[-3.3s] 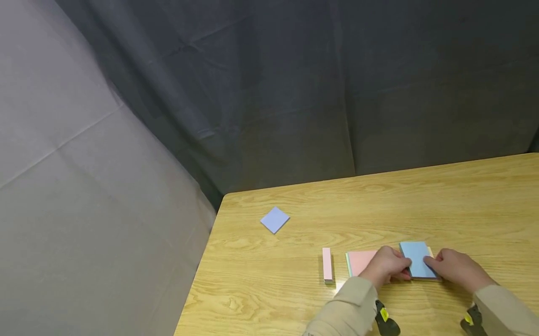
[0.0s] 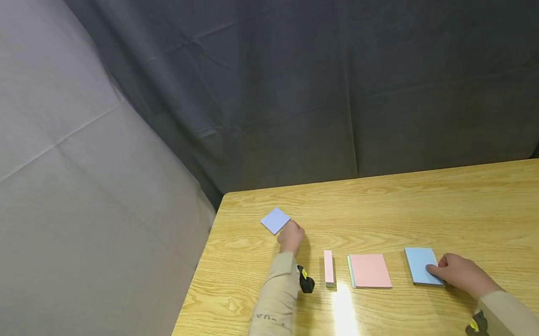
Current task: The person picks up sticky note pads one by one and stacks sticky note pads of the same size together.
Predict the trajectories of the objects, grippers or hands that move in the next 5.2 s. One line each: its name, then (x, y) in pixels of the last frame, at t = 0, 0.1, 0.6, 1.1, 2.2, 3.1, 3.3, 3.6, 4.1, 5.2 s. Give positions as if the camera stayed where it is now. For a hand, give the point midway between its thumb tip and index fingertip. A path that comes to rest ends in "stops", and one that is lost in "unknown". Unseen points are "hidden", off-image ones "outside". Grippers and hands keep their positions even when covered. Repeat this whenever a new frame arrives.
lavender sticky note pad: (275, 220) (275, 220) (275, 221) (275, 220) (289, 236) (287, 239) (288, 239) stops

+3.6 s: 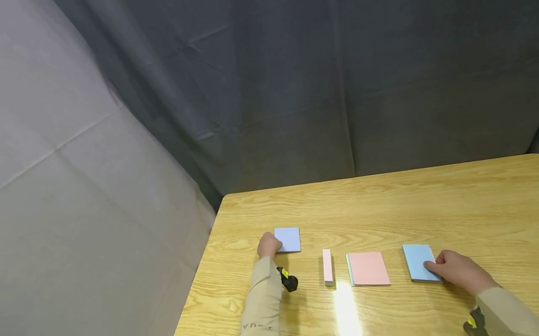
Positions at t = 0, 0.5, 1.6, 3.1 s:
lavender sticky note pad: (287, 240) (290, 241) (290, 241) (298, 230)
left hand: (284, 240) (285, 242) (285, 246) (295, 231)

